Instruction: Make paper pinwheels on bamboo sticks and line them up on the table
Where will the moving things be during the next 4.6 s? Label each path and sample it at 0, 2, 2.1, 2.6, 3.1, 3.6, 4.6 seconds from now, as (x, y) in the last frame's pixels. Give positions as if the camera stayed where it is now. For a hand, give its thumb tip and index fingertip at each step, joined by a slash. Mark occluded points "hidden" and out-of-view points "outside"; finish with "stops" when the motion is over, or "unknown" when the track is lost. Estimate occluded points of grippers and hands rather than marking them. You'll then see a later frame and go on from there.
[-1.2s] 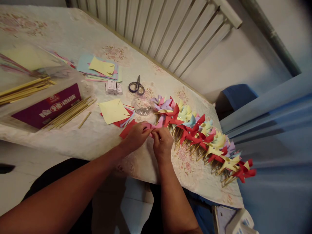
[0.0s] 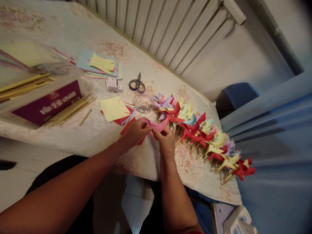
pink paper pinwheel: (156, 127) (155, 129) (154, 129) (145, 119) (133, 112) (127, 109) (130, 113)
left hand: (153, 128)/(149, 130) (155, 129)/(153, 129) (155, 130)/(153, 129) (147, 118)/(143, 120) (137, 111)/(134, 111) (131, 109)/(128, 109) (134, 112)/(129, 115)
right hand: (152, 129)/(154, 131) (154, 131)/(152, 129) (153, 131)/(152, 129) (159, 127)/(158, 129) (148, 139)/(146, 141) (149, 136)/(145, 137) (147, 135)/(144, 136)

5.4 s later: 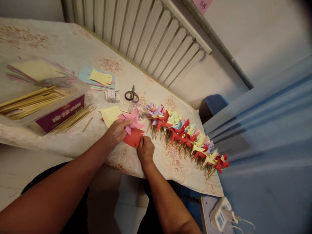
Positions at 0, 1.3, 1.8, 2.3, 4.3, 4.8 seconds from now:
right hand: (142, 139)/(140, 140) (143, 139)/(140, 141) (142, 139)/(140, 142) (144, 140)/(140, 141) (68, 123)/(69, 123) (81, 116)/(84, 115)

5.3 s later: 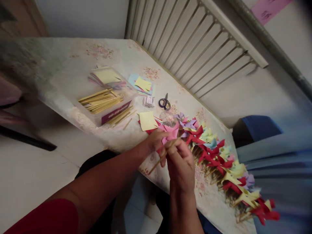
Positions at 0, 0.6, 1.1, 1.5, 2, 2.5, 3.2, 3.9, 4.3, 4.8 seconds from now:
pink paper pinwheel: (171, 133) (171, 131) (173, 132) (175, 133) (183, 141) (184, 142) (181, 140) stops
thin bamboo stick: (165, 155) (181, 165) (178, 160) (181, 156) (182, 156) (184, 156) (185, 155) (189, 155) stops
right hand: (170, 146)/(169, 149) (189, 170)/(189, 171) (179, 162)/(176, 159) (181, 158)/(176, 152) (186, 157)/(183, 160) (185, 158)/(181, 156) (186, 157)/(181, 155) (189, 157)/(185, 153) (190, 157)/(187, 154) unknown

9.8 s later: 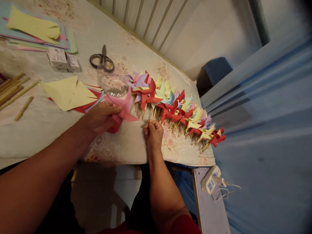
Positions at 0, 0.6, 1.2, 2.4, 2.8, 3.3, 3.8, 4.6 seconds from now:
pink paper pinwheel: (123, 109) (123, 109) (131, 114) (139, 124) (136, 122) stops
thin bamboo stick: (149, 121) (150, 121) (151, 122) (146, 133) (144, 133) stops
left hand: (125, 109)/(124, 109) (126, 109)/(127, 107) (131, 116)/(130, 118) (143, 121)/(136, 122) (143, 124)/(135, 121) (144, 125)/(135, 121) (143, 125)/(134, 122) (141, 124)/(134, 121)
right hand: (149, 123)/(148, 122) (150, 121)/(149, 123) (151, 122)/(150, 124) (145, 123)/(146, 121) (143, 124)/(144, 123) (140, 125)/(141, 124) stops

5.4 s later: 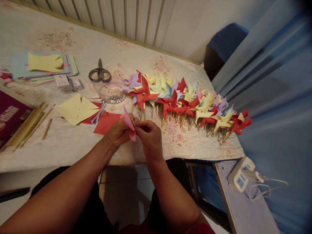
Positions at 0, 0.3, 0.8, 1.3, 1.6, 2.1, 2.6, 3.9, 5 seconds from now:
pink paper pinwheel: (129, 124) (128, 124) (131, 125) (129, 125) (129, 126) (132, 126) (135, 125) (130, 114) (131, 111)
thin bamboo stick: (136, 128) (135, 128) (137, 128) (140, 130) (140, 131) (142, 132) (142, 130) (133, 129) (134, 127)
left hand: (136, 125)/(130, 123) (136, 127)/(130, 124) (136, 126)/(132, 124) (135, 126)/(132, 123) (134, 126)/(130, 124) (135, 126)/(131, 124) (136, 123)/(135, 123) (128, 114)/(122, 119) (125, 114)/(124, 119)
right hand: (134, 126)/(135, 126) (133, 127)/(135, 126) (134, 127)/(135, 127) (135, 126)/(134, 126) (136, 126)/(132, 126) (137, 126)/(133, 126) (138, 126)/(136, 125) (134, 133)/(133, 133) (135, 132)/(135, 134)

